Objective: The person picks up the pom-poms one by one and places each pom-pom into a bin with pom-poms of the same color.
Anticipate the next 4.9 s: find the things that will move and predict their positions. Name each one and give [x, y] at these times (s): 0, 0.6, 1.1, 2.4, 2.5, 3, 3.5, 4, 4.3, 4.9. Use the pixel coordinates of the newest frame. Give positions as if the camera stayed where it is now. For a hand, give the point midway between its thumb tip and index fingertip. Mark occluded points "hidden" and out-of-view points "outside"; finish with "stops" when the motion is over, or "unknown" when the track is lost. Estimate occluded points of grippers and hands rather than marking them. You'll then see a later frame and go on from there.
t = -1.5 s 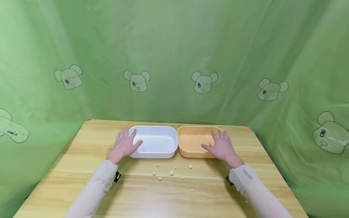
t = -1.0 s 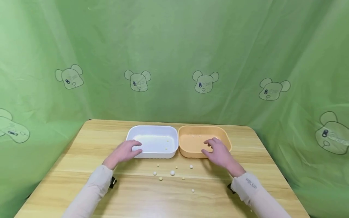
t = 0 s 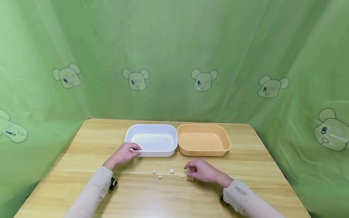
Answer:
small yellow pom-pom: [182, 176] [182, 176] [183, 176] [183, 168] [183, 166] [183, 157] [182, 150] [180, 146] [178, 143] [175, 141]
right hand: [194, 171] [191, 175] [190, 176] [191, 167] [191, 166] [191, 157] [190, 151] [189, 147] [187, 144] [183, 141]

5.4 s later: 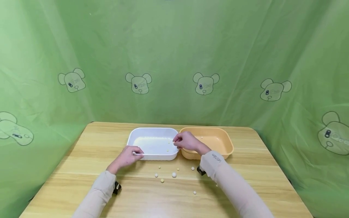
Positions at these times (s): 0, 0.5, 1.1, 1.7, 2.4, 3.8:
right hand: [182, 143] [182, 142] [181, 141] [181, 139] [183, 140] [187, 161]

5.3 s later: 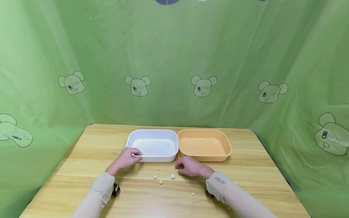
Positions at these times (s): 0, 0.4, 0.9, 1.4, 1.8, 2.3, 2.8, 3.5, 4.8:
small yellow pom-pom: [177, 171] [177, 171] [177, 171] [177, 171] [176, 172] [176, 172] [177, 171] [176, 165] [172, 147]
right hand: [185, 169] [185, 170] [184, 170] [185, 170] [185, 171] [184, 171] [185, 171] [185, 164] [180, 147]

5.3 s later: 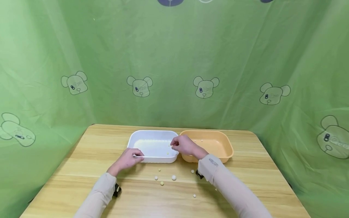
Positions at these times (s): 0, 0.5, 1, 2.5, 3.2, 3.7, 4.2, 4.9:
right hand: [180, 146] [181, 144] [181, 143] [180, 142] [183, 143] [182, 151] [177, 166] [173, 175]

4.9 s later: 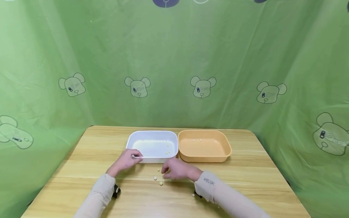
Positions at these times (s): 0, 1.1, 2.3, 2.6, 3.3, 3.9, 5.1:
larger yellow pom-pom: [161, 183] [161, 183] [162, 183] [161, 181] [162, 174] [164, 167] [171, 154]
right hand: [172, 174] [170, 182] [171, 183] [171, 180] [170, 172] [173, 167] [180, 155]

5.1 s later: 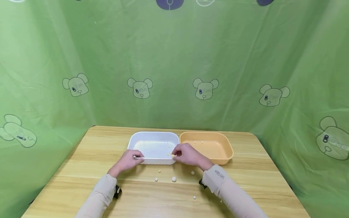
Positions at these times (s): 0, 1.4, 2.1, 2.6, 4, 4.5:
larger yellow pom-pom: [173, 156] [171, 143] [168, 142] [168, 143] [154, 150] [154, 150]
right hand: [181, 156] [179, 144] [177, 143] [176, 143] [176, 143] [177, 151]

